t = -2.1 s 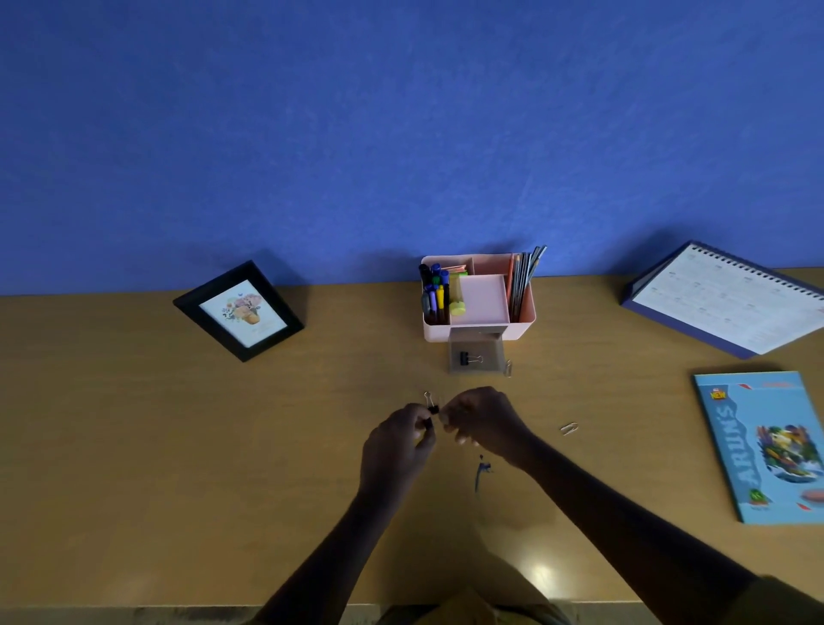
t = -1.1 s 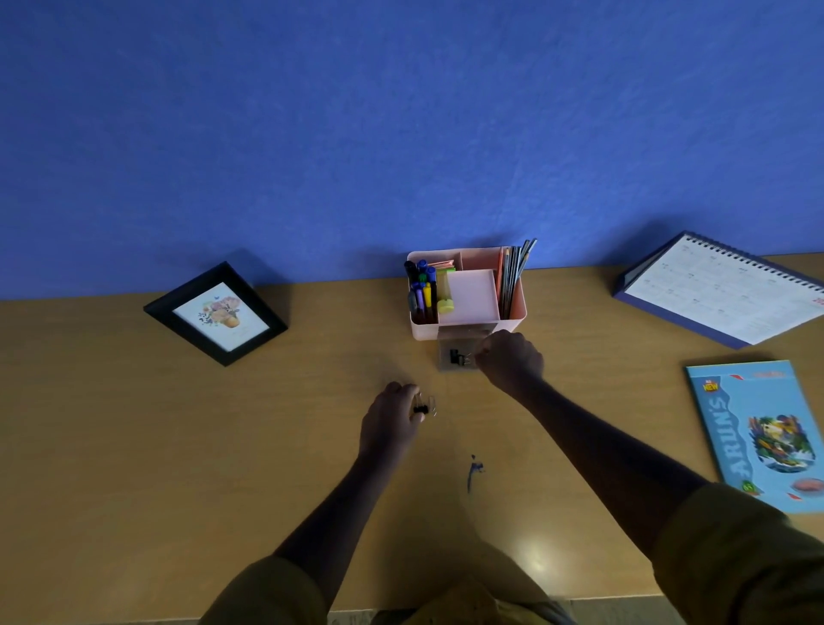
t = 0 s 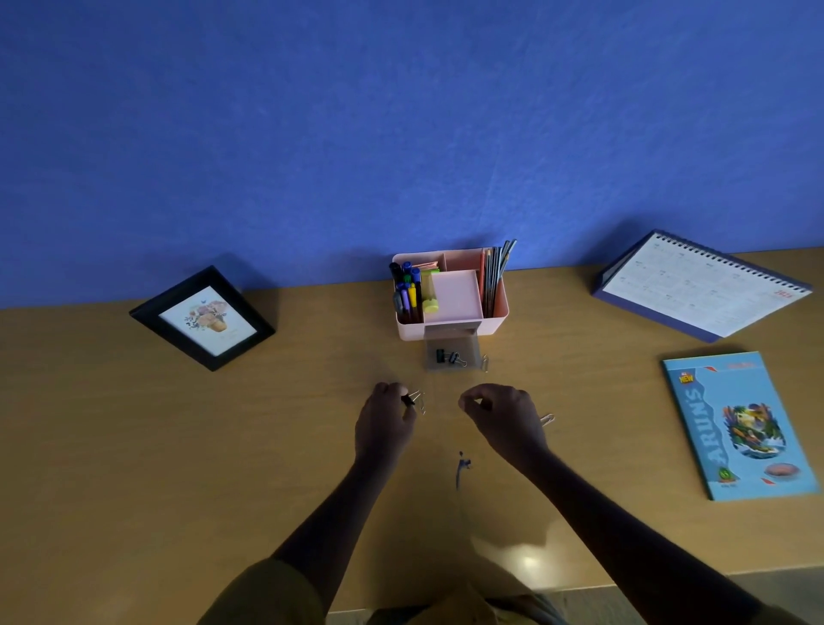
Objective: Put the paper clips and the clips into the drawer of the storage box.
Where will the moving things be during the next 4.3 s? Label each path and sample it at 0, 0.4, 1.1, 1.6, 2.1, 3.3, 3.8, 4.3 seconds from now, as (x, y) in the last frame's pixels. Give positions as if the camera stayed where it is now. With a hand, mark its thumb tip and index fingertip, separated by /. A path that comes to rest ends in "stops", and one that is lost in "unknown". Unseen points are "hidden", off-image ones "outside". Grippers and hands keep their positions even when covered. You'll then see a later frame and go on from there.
black binder clip: (409, 399) (440, 392) (440, 355) (442, 346) (442, 346) hidden hidden hidden
left hand: (411, 406)/(404, 390) (440, 402)/(439, 382) (389, 402)/(400, 389) (409, 372)/(428, 379) (416, 359)/(433, 362) (425, 328)/(423, 339) stops
right hand: (466, 401)/(463, 400) (458, 386)/(453, 385) (455, 359)/(451, 356) (484, 386)/(476, 374) (469, 381)/(465, 359) (450, 331)/(448, 330) (449, 323)/(436, 329) (434, 335)/(438, 332)

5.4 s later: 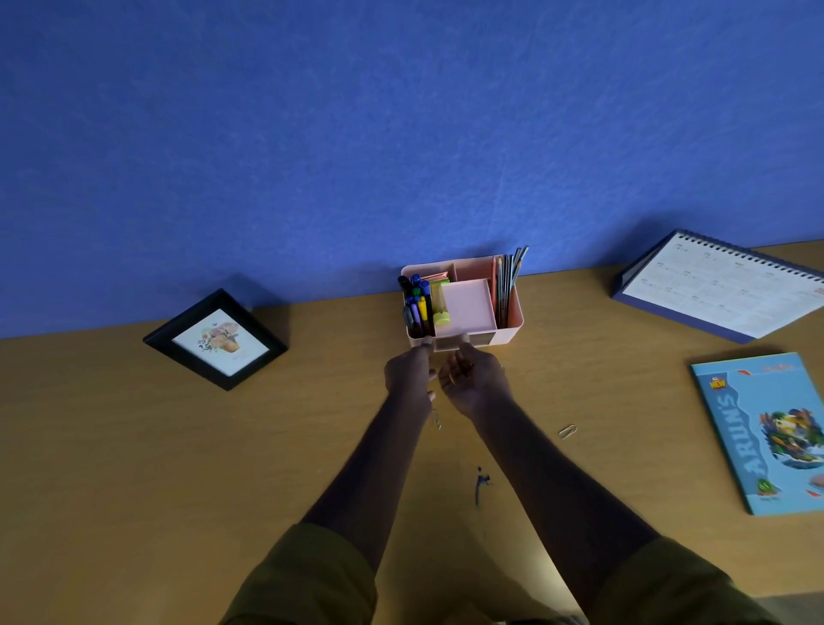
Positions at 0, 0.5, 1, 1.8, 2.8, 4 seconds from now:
clear plastic drawer: (463, 341) (464, 342) (467, 355) (463, 364) stops
left hand: (436, 344)/(432, 355) (434, 363)/(435, 347) (447, 399)/(434, 357) (408, 432)/(402, 418) (389, 484)/(381, 466) (389, 476)/(389, 479)
right hand: (456, 342)/(450, 349) (469, 370)/(500, 349) (483, 393)/(498, 359) (571, 417)/(556, 406) (576, 456)/(576, 441) (470, 359)/(471, 348)

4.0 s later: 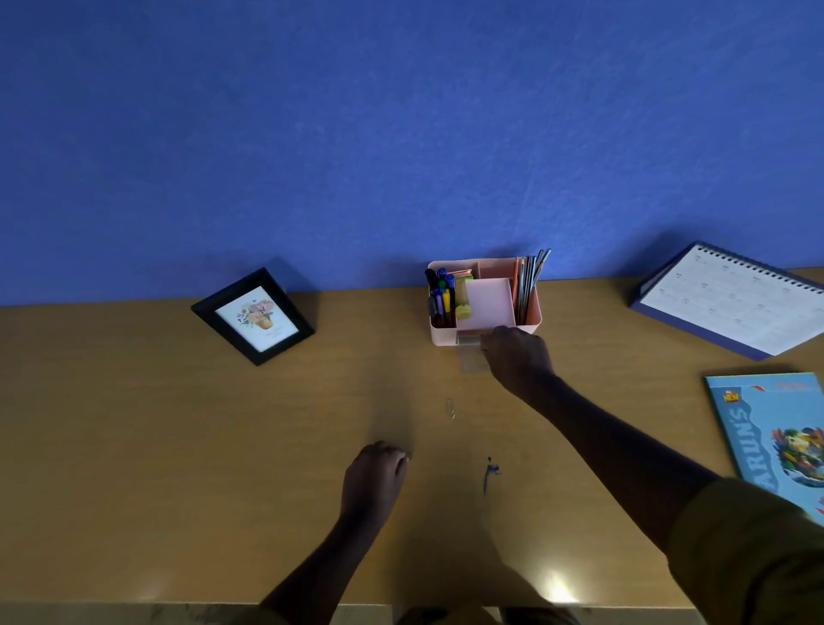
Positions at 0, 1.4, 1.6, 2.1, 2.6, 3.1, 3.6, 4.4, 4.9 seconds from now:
silver paper clip: hidden (429, 443) (451, 432) (498, 356) hidden hidden hidden hidden hidden
left hand: (403, 457)/(402, 460) (423, 452)/(422, 446) (452, 437)/(451, 428) (452, 405)/(444, 400) (452, 404)/(444, 406) (448, 410)/(447, 408) (465, 414)/(459, 404) (454, 386)/(457, 377) (446, 397)/(450, 390)
right hand: (489, 351)/(490, 341) (456, 442)/(450, 423) (463, 433)/(456, 427) (502, 356)/(502, 360) (485, 354)/(488, 353) (491, 349)/(493, 350) (480, 412)/(474, 393) (487, 351)/(492, 344) (547, 339)/(543, 337)

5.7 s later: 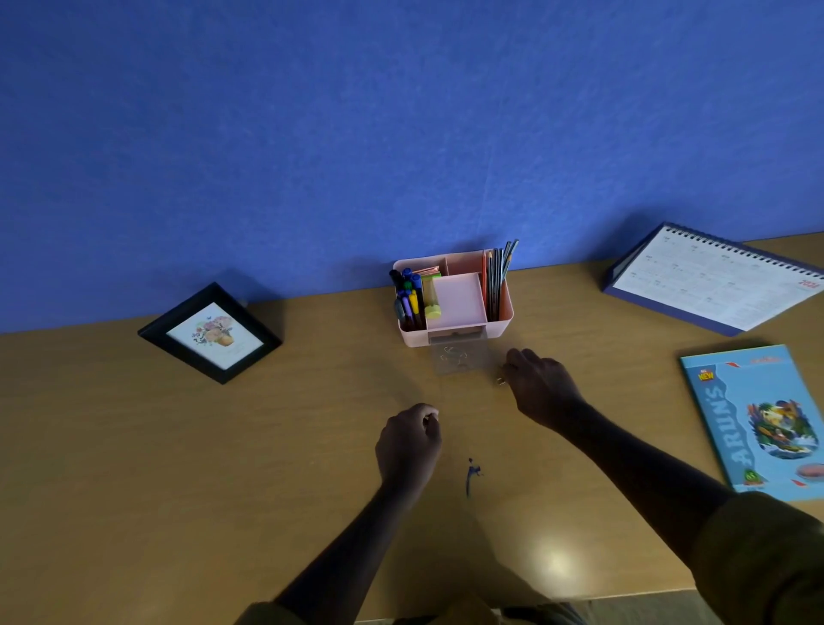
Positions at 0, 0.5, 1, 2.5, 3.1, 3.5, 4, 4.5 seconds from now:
clear plastic drawer: (460, 350) (460, 350) (460, 350) (460, 350) (460, 350) (457, 336) stops
left hand: (430, 413)/(433, 407) (438, 417)/(439, 411) (446, 420)/(447, 414) (428, 399)/(442, 403) (397, 372)/(438, 380) (403, 350)/(444, 359) (402, 334)/(446, 339) (449, 370)/(461, 381)
right hand: (514, 382)/(512, 374) (517, 405)/(520, 398) (510, 413)/(519, 408) (474, 336)/(475, 342) (476, 384)/(475, 369) (470, 361)/(469, 347) (472, 342)/(468, 335) (478, 375)/(471, 375)

